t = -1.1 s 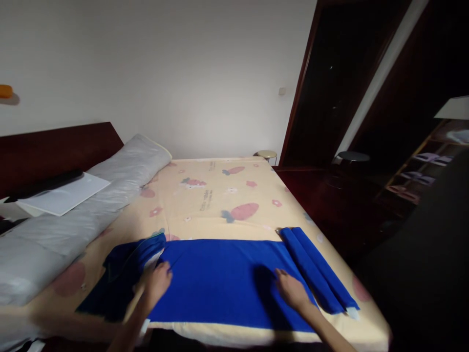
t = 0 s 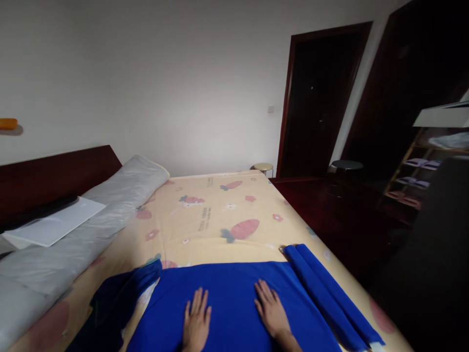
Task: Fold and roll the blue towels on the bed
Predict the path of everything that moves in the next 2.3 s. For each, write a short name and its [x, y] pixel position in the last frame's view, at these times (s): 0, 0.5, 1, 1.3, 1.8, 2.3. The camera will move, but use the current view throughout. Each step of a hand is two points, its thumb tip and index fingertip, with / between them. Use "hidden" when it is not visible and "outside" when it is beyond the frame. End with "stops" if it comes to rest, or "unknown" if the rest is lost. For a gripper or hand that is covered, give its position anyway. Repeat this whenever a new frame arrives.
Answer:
blue towel: [231, 308] [231, 308] [231, 308] [231, 308] [231, 308] [225, 293]
left hand: [207, 313]/[206, 293] [219, 292]/[221, 277] [169, 283]/[165, 273] [160, 281]/[159, 273] [160, 275]/[160, 268] [155, 270]/[153, 267]
right hand: [256, 302]/[256, 286] [225, 300]/[224, 283] [279, 276]/[284, 264] [280, 277]/[286, 266] [284, 277]/[290, 266] [285, 277]/[289, 268]

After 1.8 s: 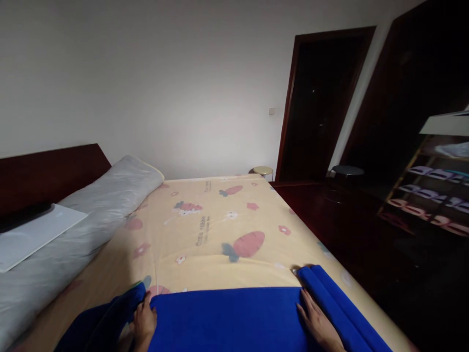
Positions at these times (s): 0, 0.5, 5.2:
blue towel: [229, 323] [226, 315] [228, 309]
right hand: [298, 306]/[302, 291] [299, 305]/[302, 292] [314, 301]/[306, 278]

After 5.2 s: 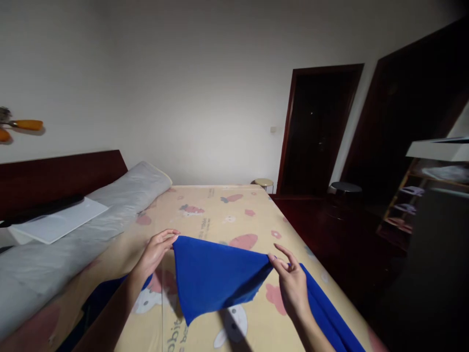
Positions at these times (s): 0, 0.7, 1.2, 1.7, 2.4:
blue towel: [218, 275] [220, 282] [222, 260] [229, 316] [227, 323]
right hand: [270, 254]/[272, 249] [261, 242]/[262, 246] [275, 265]/[272, 263] outside [248, 344]/[254, 324]

